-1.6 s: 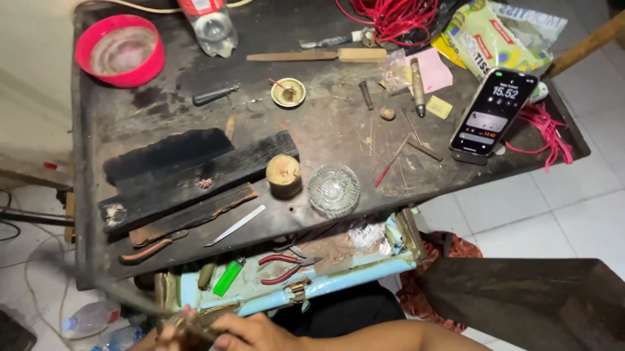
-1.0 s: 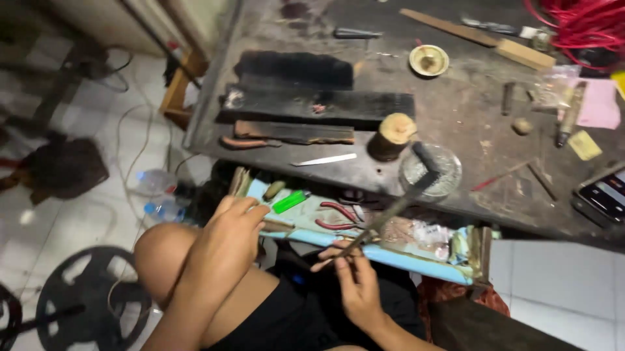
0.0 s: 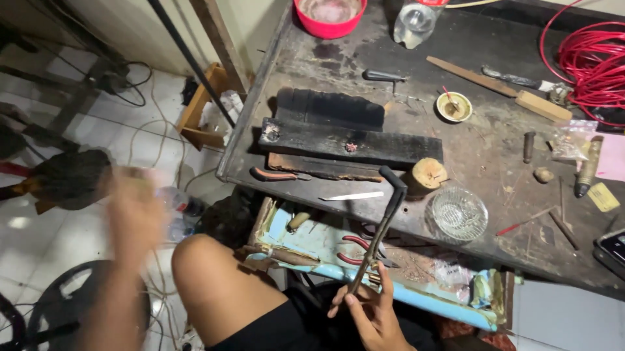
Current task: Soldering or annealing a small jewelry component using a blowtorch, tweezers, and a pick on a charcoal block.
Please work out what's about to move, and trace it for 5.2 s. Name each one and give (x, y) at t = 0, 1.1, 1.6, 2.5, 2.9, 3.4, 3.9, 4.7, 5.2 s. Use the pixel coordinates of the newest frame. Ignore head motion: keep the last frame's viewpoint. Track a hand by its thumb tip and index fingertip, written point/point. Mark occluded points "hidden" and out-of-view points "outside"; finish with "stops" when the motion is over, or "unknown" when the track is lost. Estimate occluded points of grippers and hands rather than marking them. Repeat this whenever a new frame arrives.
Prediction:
blowtorch with bent nozzle: (376, 242) (368, 258) (372, 254) (313, 222) (320, 217) stops
green lighter: (137, 175) (318, 238) (366, 207) (298, 239) stops
metal tweezers: (353, 196) (353, 196) (353, 196) (341, 199) (358, 217) (389, 178) (388, 170) (380, 173) (380, 174)
left hand: (152, 175)/(125, 165) (304, 224)/(314, 234) (360, 194)/(375, 226) (310, 263)/(305, 248) (314, 257)/(308, 245) (318, 253)/(312, 243) (316, 254)/(312, 244) stops
right hand: (351, 299)/(380, 260) (344, 318)/(373, 276) (346, 319)/(375, 275) (358, 227)/(354, 199) (371, 221)/(371, 210) (400, 187)/(403, 180) (397, 177)/(399, 175) (389, 178)/(393, 175) (389, 179)/(392, 175)

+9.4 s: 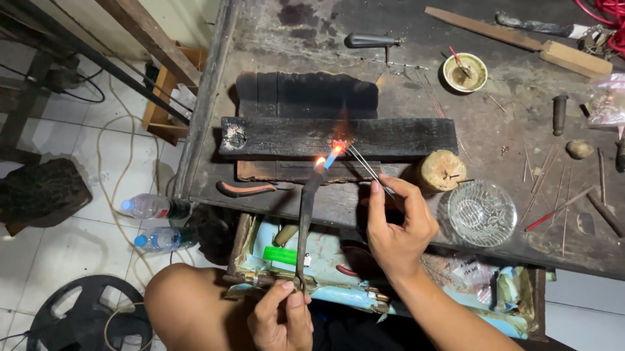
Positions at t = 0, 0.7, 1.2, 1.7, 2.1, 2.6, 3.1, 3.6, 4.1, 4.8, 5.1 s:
left hand: (296, 296)/(293, 288) (295, 295)/(292, 287) (296, 287)/(294, 278) (293, 297)/(288, 289) (296, 287)/(292, 277) (296, 282)/(291, 272) (295, 283)/(292, 273) (296, 283)/(292, 273) (293, 292)/(290, 283) (294, 289)/(288, 280) (297, 284)/(292, 274)

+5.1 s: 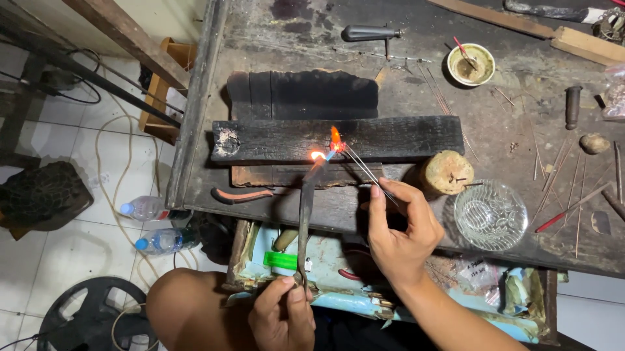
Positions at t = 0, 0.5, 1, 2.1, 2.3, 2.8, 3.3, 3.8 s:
blowtorch with bent nozzle: (303, 238) (303, 236) (304, 233) (298, 233) (298, 233) (299, 230) (23, 181) (180, 73)
metal tweezers: (368, 173) (367, 173) (368, 174) (366, 173) (367, 172) (373, 189) (434, 275) (435, 298)
left hand: (298, 291)/(293, 281) (297, 290)/(292, 279) (297, 285)/(293, 274) (288, 284)/(283, 274) (290, 282)/(283, 273) (291, 279)/(288, 268) (39, 195)/(25, 176) (167, 126)/(173, 130)
right hand: (379, 188)/(384, 185) (378, 189)/(383, 185) (380, 189)/(385, 186) (377, 188)/(383, 184) (378, 189)/(383, 186) (385, 207)/(390, 204) (435, 280)/(442, 288) (436, 316)/(451, 342)

